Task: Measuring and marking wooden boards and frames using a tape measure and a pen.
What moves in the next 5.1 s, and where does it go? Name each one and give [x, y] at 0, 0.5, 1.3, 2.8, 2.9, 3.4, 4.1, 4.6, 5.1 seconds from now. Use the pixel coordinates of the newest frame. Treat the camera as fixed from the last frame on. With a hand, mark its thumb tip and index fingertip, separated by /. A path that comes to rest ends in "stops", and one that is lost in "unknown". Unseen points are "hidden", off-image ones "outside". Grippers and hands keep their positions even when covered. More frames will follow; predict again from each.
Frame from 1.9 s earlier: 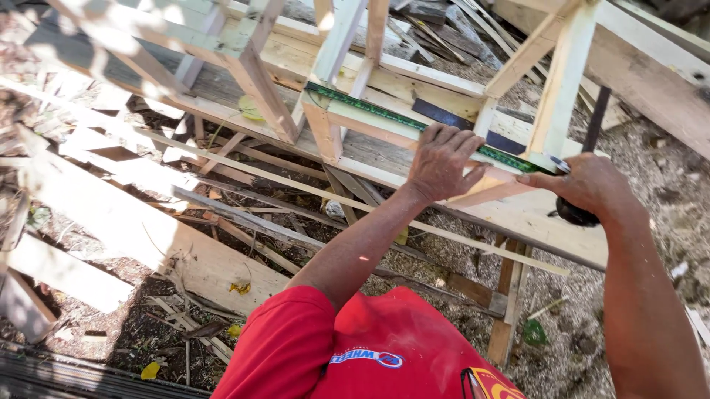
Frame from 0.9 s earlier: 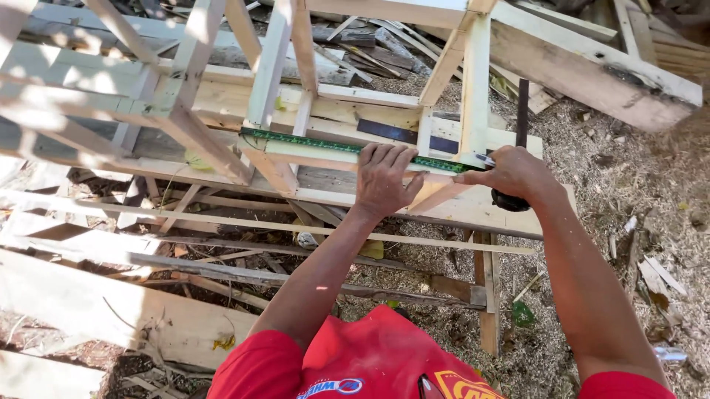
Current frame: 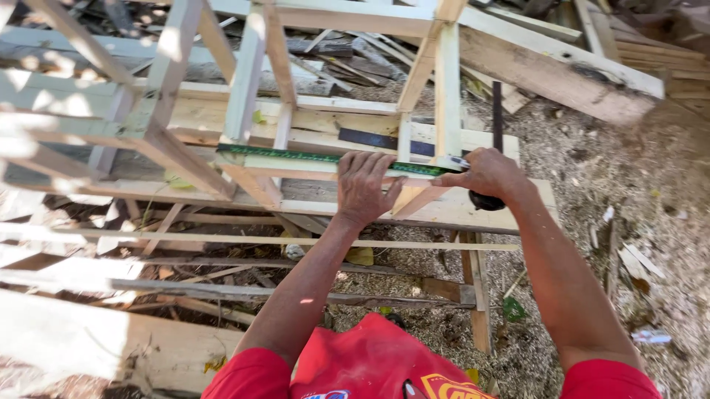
black tape measure with green blade: [487, 198] [487, 199] [582, 251] [464, 333] [464, 329] [462, 319] [466, 318] [457, 307] [465, 310]
white marker pen: [458, 161] [459, 162] [578, 216] [470, 291] [471, 288] [469, 280] [477, 277] [476, 267] [488, 272]
right hand: [436, 190]/[473, 185] [435, 191]/[472, 185] [552, 222]/[561, 225] [450, 288]/[444, 305] [451, 287]/[442, 298] [450, 279]/[441, 286] [455, 276]/[445, 283] [451, 265]/[441, 272] [464, 268]/[453, 273]

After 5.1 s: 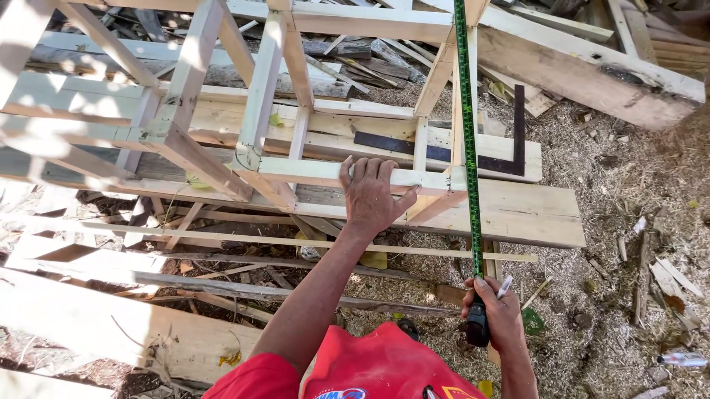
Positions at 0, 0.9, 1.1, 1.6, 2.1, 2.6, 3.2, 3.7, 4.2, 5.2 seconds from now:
black tape measure with green blade: [477, 325] [479, 323] [471, 323] [467, 345] [438, 377] [408, 379] [413, 347] [412, 346] [410, 345] [420, 345]
white marker pen: [504, 287] [504, 283] [495, 283] [496, 305] [475, 340] [445, 342] [446, 304] [446, 303] [446, 303] [453, 303]
right hand: [478, 281]/[466, 285] [480, 281]/[469, 285] [470, 279]/[458, 284] [469, 301]/[461, 286] [445, 332]/[439, 314] [417, 334]/[412, 318] [416, 305]/[413, 289] [416, 303]/[411, 288] [415, 303]/[410, 287] [424, 302]/[421, 286]

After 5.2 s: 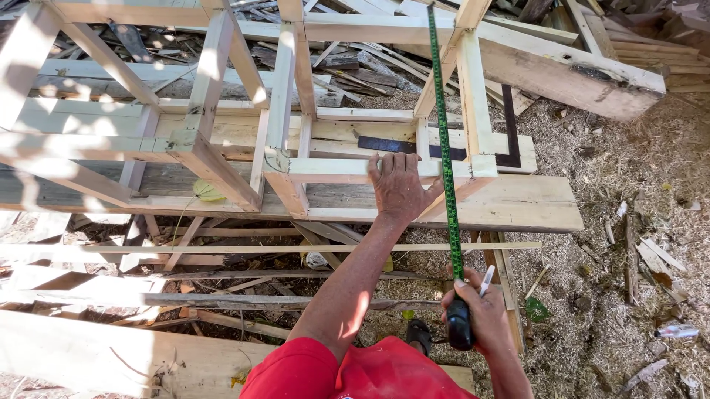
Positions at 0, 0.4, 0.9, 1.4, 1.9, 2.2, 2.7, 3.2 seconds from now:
black tape measure with green blade: [459, 325] [474, 328] [493, 376] [503, 385] [515, 395] [499, 388] [498, 385] outside
white marker pen: [486, 282] [500, 281] [501, 322] [497, 334] [521, 339] [508, 333] [508, 328] [534, 378]
right hand: [459, 284]/[451, 270] [469, 283]/[461, 269] [472, 323]/[466, 308] [479, 346]/[472, 334] [492, 343]/[487, 329] [478, 336]/[461, 329] [477, 331]/[457, 322] [500, 369]/[478, 354]

